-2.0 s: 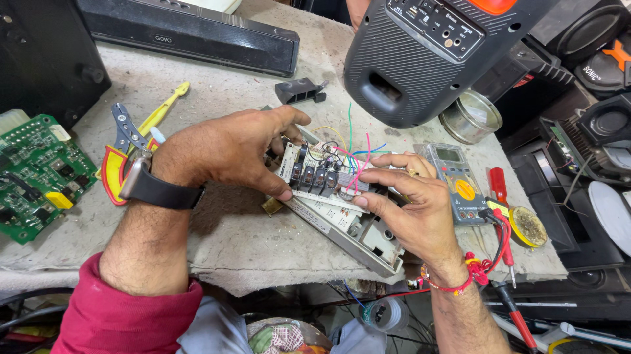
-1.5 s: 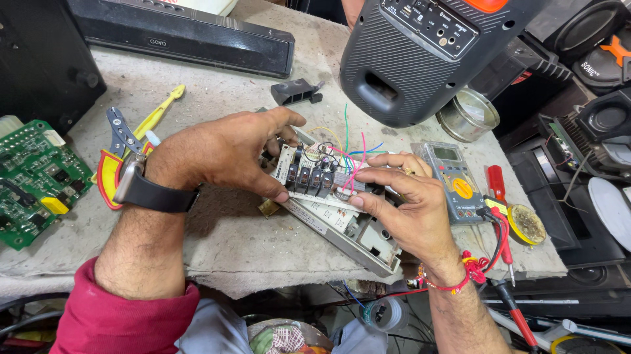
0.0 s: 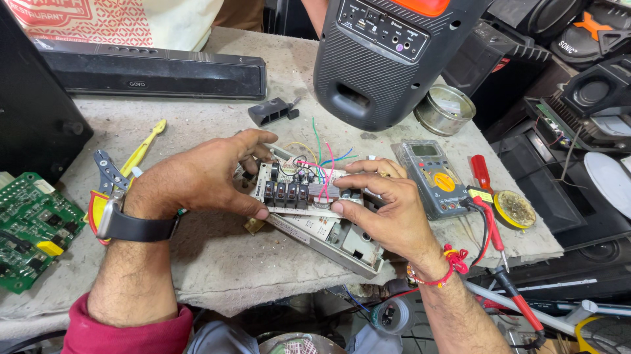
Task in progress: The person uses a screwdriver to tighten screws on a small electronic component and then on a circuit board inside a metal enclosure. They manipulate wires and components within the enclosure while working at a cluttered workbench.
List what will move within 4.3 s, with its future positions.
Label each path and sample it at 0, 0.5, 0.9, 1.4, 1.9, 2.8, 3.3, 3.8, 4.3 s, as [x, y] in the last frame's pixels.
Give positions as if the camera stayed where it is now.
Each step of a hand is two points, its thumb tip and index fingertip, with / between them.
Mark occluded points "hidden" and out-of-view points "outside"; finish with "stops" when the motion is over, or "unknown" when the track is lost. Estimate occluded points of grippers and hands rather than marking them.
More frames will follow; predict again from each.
white circuit board with relays and coloured wires: [306, 193] [311, 192] [339, 159] stops
grey open electronics enclosure: [315, 228] [315, 228] [315, 228] [315, 195] [321, 174] stops
yellow-handled screwdriver: hidden [394, 199] [394, 199] [394, 199] [394, 199] [394, 199] [394, 199] [432, 198] [379, 274]
left hand: [265, 218]/[277, 133] [265, 207]/[270, 121] [241, 190]/[250, 102] [245, 155]/[219, 106] [251, 195]/[237, 117] [266, 182]/[242, 94] [267, 180]/[233, 89] [270, 177]/[231, 86] [272, 173]/[222, 82]
right hand: [337, 210]/[339, 184] [357, 223]/[392, 150] [336, 279]/[412, 177] [359, 242]/[398, 162] [367, 221]/[394, 145] [459, 186]/[474, 162] [413, 212]/[425, 203] [424, 215]/[437, 221] [384, 290]/[401, 295]

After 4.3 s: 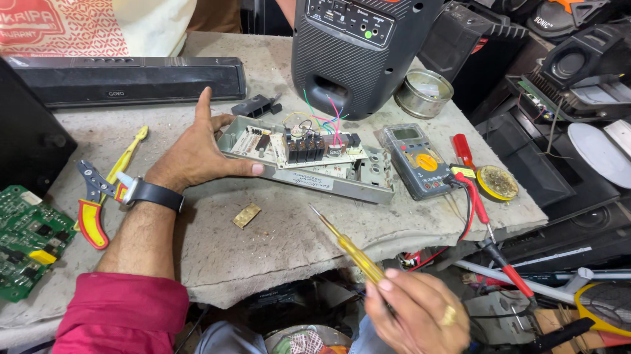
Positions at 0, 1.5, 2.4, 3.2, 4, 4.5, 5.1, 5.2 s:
grey open electronics enclosure: [306, 167] [302, 170] [302, 169] [288, 168] stops
yellow-handled screwdriver: [357, 256] [286, 196] [270, 195] stops
left hand: [259, 173]/[200, 88] [247, 179]/[197, 89] [250, 180]/[207, 94] [205, 116]/[185, 96] [155, 78]/[149, 79] [188, 297]/[163, 244] [176, 257]/[195, 243] [160, 227]/[185, 200]
right hand: [375, 275]/[392, 279] [274, 218]/[293, 212] [344, 217]/[362, 210] [377, 212]/[381, 214] [369, 199]/[369, 202] [358, 206]/[362, 207] [367, 205]/[369, 207] [368, 205]/[370, 207]

